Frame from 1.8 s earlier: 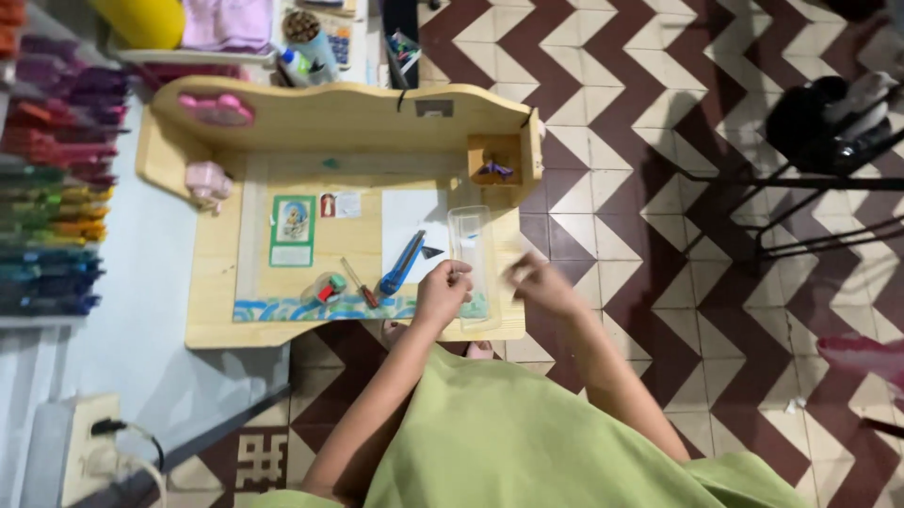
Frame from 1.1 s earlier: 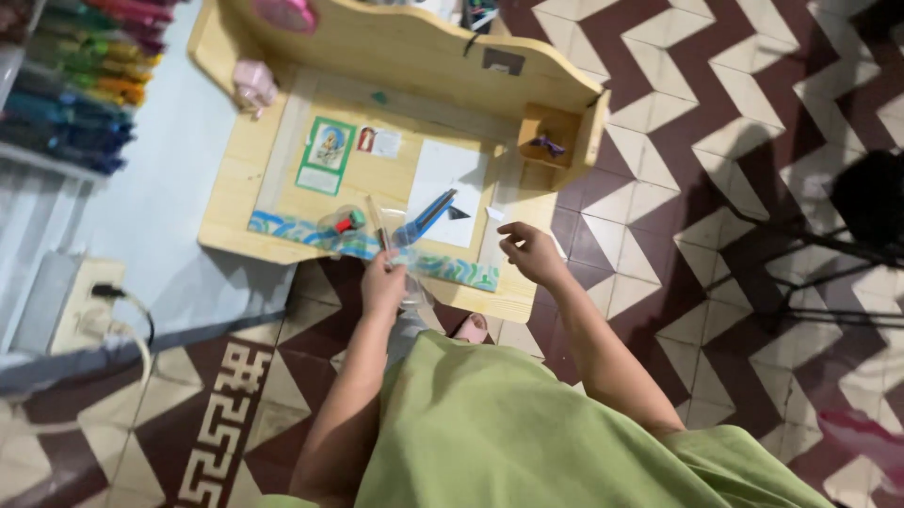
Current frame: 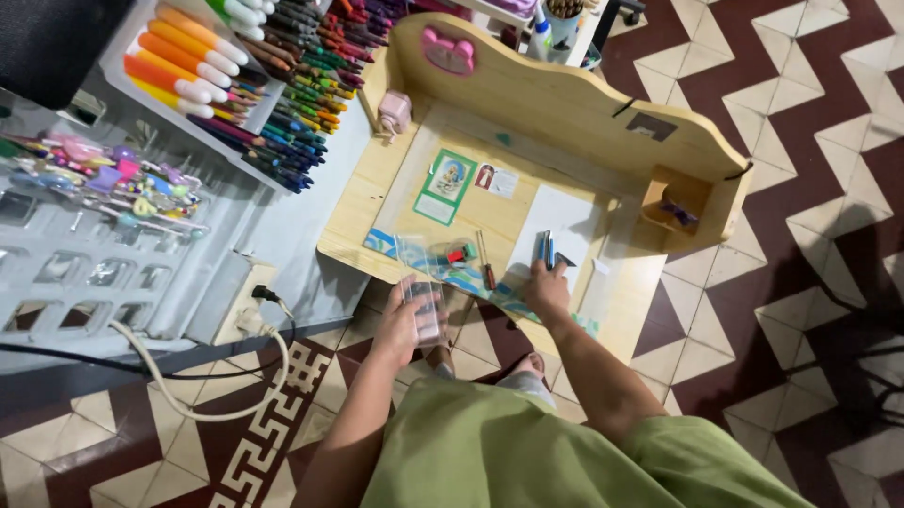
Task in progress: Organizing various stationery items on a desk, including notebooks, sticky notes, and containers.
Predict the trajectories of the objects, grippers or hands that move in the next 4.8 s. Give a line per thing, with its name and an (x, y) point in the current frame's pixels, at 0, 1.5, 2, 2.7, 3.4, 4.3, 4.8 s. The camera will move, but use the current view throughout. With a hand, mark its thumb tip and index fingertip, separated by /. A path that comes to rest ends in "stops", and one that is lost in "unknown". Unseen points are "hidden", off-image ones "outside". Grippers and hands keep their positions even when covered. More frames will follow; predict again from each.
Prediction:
clear rectangular plastic tray: (421, 289) (384, 240) (396, 226) (374, 244) (379, 242) (617, 303) (837, 368)
blue utility knife: (545, 255) (387, 237) (399, 222) (373, 240) (383, 235) (598, 286) (796, 346)
small red-handled screwdriver: (484, 264) (483, 256) (418, 235) (387, 254) (396, 255) (611, 320) (816, 388)
small round clear container with red and green items: (459, 255) (459, 255) (459, 255) (459, 255) (460, 255) (696, 334) outside
left hand: (422, 299)/(413, 277) (394, 255)/(388, 235) (405, 240)/(395, 223) (386, 257)/(377, 243) (397, 259)/(387, 242) (623, 329)/(612, 292) (852, 401)/(829, 352)
right hand: (528, 282)/(534, 267) (480, 276)/(496, 269) (422, 250)/(431, 242) (498, 230)/(498, 219) (459, 270)/(452, 237) (692, 356)/(734, 319) outside

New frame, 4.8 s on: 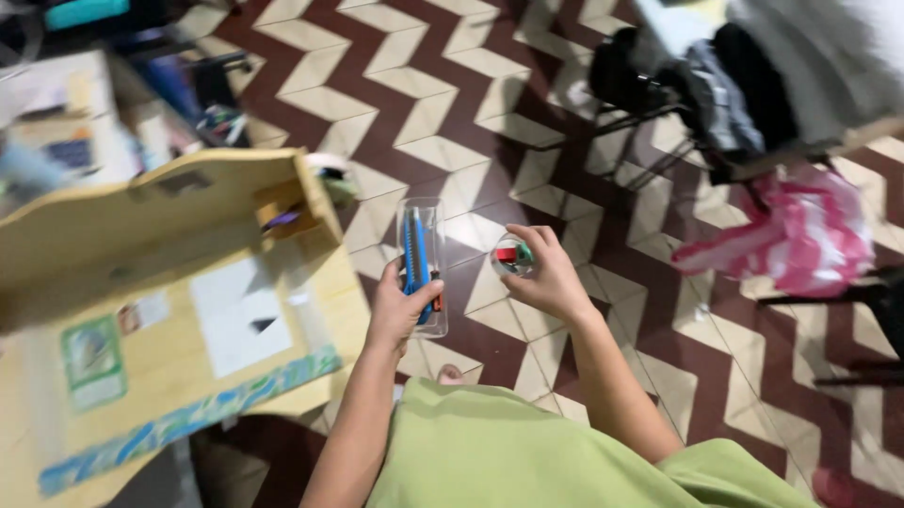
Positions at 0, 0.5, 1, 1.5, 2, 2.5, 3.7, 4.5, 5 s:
clear rectangular plastic tray: (422, 267) (457, 191) (364, 79) (356, 174) (442, 345) (490, 260) (407, 160) (318, 93) (277, 51)
blue utility knife: (417, 262) (453, 188) (361, 76) (353, 175) (443, 346) (487, 264) (394, 159) (300, 96) (263, 55)
small red-handled screwdriver: (435, 286) (470, 213) (390, 107) (395, 185) (469, 325) (516, 252) (428, 169) (333, 96) (292, 48)
small round clear container with red and green items: (513, 255) (589, 200) (538, 91) (524, 74) (529, 126) (544, 133) (437, 95) (334, 35) outside
left hand: (441, 284)/(417, 257) (477, 208)/(456, 188) (395, 100)/(366, 84) (393, 175)/(352, 175) (465, 320)/(434, 347) (517, 244)/(480, 260) (433, 162)/(392, 163) (342, 91)/(299, 98) (291, 40)/(259, 63)
right hand: (510, 277)/(512, 227) (579, 221)/(592, 173) (532, 114)/(537, 62) (526, 103)/(513, 42) (537, 151)/(509, 105) (555, 159)/(520, 103) (453, 118)/(414, 72) (348, 57)/(311, 19) outside

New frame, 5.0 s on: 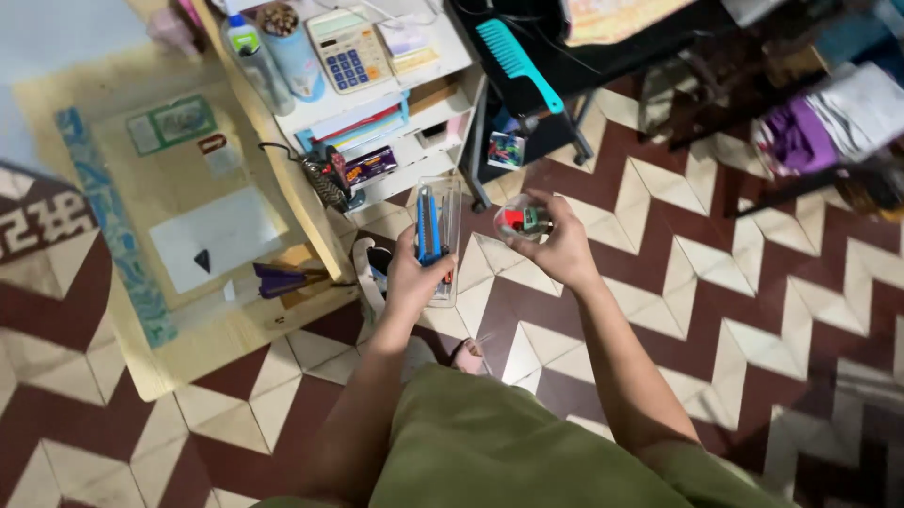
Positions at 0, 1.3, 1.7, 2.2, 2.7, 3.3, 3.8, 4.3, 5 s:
clear rectangular plastic tray: (438, 241) (383, 114) (386, 115) (380, 86) (380, 78) (363, 65) (375, 86) (376, 78) (383, 70)
blue utility knife: (428, 229) (376, 113) (379, 111) (372, 87) (371, 74) (355, 59) (370, 88) (378, 74) (384, 62)
small red-handled screwdriver: (448, 257) (397, 125) (398, 122) (393, 102) (394, 94) (379, 82) hidden hidden hidden
small round clear container with red and green items: (521, 220) (419, 124) (425, 117) (430, 109) (423, 93) (418, 78) (444, 68) (432, 47) (435, 46)
white calculator with blue keys: (349, 55) (349, 55) (349, 55) (349, 55) (347, 42) (340, 32) stops
small stack of notepads: (410, 40) (410, 40) (410, 40) (410, 40) (404, 25) (401, 14) (394, 9) stops
left hand: (454, 256)/(421, 225) (403, 122)/(373, 115) (407, 119)/(376, 114) (400, 99)/(375, 95) (397, 88)/(367, 76) (386, 76)/(358, 71) (390, 111)/(358, 84) (373, 102)/(361, 51) (392, 98)/(373, 50)
right hand: (509, 242)/(528, 192) (429, 135)/(407, 104) (431, 126)/(412, 96) (437, 120)/(419, 86) (428, 101)/(415, 70) (423, 86)/(411, 67) (441, 82)/(442, 57) (425, 57)/(428, 23) (434, 60)/(435, 9)

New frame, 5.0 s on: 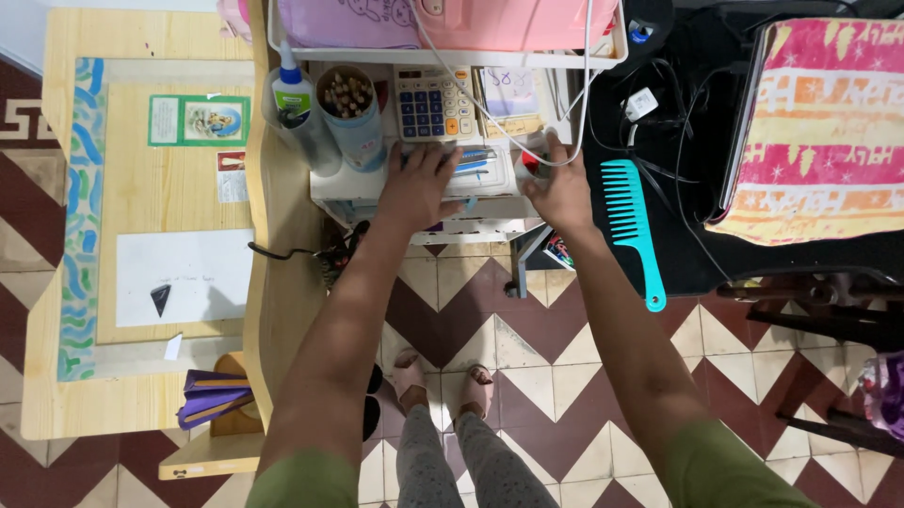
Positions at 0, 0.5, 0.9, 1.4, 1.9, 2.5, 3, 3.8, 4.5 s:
blue utility knife: (465, 162) (467, 165) (436, 166) stops
black triangular piece: (161, 298) (161, 298) (161, 298) (161, 298) (161, 298) (161, 298) (161, 298) (168, 320) hidden
small teal piece: hidden hidden hidden hidden (275, 168) (275, 168) (275, 168) (275, 168) (148, 193)
purple folding fan: (213, 399) (213, 399) (213, 399) (213, 399) (213, 399) (232, 394) (250, 378) stops
left hand: (456, 208)/(456, 148) (448, 200)/(460, 149) (485, 262)/(467, 210) (405, 471)/(383, 434) outside outside (70, 471)/(74, 438) (164, 354)/(169, 349) (168, 338)/(164, 324)
right hand: (525, 185)/(554, 130) (529, 188)/(558, 130) (513, 227)/(536, 186) (388, 340)/(381, 322) (133, 438)/(127, 414) (235, 402)/(236, 381) (164, 341)/(145, 300) (162, 315)/(158, 306) (302, 165)/(302, 162)

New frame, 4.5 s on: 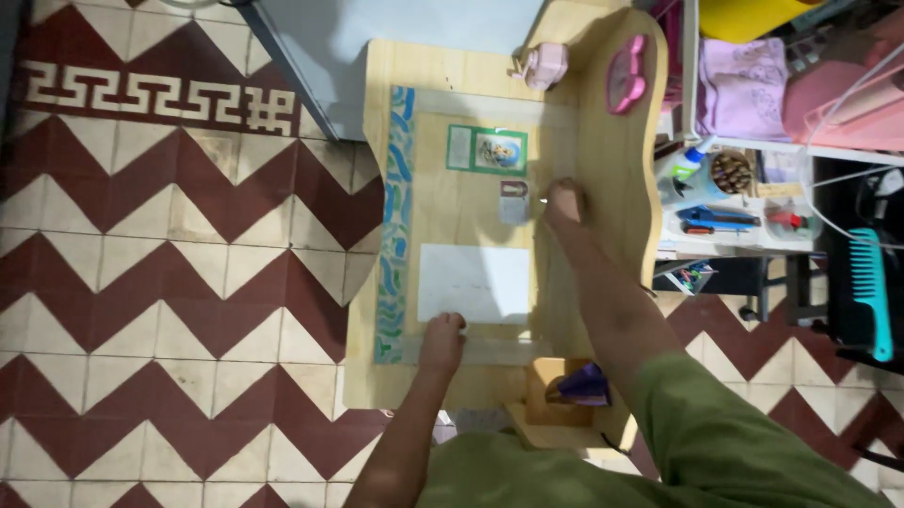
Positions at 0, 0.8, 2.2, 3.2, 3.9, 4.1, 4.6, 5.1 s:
black triangular piece: hidden hidden (350, 180) (525, 137) (529, 177) (524, 188) (526, 201) hidden
small teal piece: (517, 226) (432, 271) (250, 156) hidden hidden hidden hidden hidden
pink crank pencil sharpener: (545, 63) (545, 63) (545, 63) (545, 63) (566, 57) (565, 60) (581, 81) (596, 174)
left hand: (462, 338)/(461, 326) (418, 300)/(420, 282) (322, 144)/(339, 153) (518, 98)/(525, 111) (554, 82)/(568, 52) (555, 76)/(568, 42) (579, 75)/(579, 53) (606, 134)/(606, 126)
right hand: (554, 194)/(552, 190) (452, 260)/(453, 242) (348, 198)/(350, 206) (547, 135)/(555, 130) (552, 170)/(551, 167) (545, 180)/(544, 177) (553, 189)/(556, 183) (603, 213)/(582, 212)

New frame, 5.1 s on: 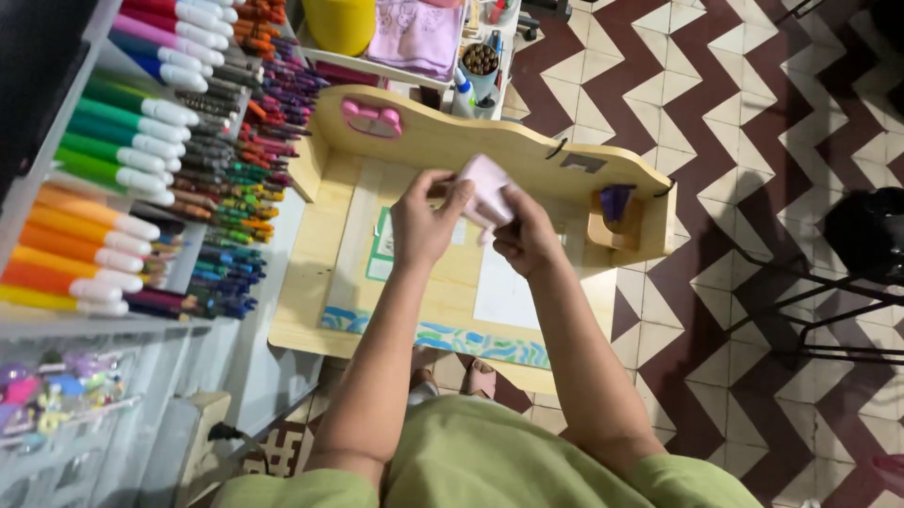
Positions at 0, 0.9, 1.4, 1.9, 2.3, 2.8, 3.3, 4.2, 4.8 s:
black triangular piece: hidden hidden (449, 228) (465, 231) (472, 220) (520, 170) (546, 182) (612, 265) (619, 272)
small teal piece: hidden hidden hidden hidden hidden (475, 161) (519, 177) (604, 272) (610, 276)
pink crank pencil sharpener: (484, 192) (452, 228) (351, 178) (330, 145) stops
left hand: (471, 186)/(452, 179) (452, 236)/(428, 219) (365, 181)/(332, 171) (340, 161)/(312, 145) (351, 183)/(336, 174) (482, 168)/(474, 146) (520, 186)/(519, 162) (606, 275)/(600, 267) (606, 279)/(605, 267)
right hand: (511, 190)/(502, 203) (470, 240)/(468, 213) (444, 206)/(441, 209) (465, 213)/(460, 211) (475, 205)/(472, 195) (517, 177)/(522, 147) (551, 187)/(556, 174) (618, 278)/(617, 267) (625, 280)/(621, 271)

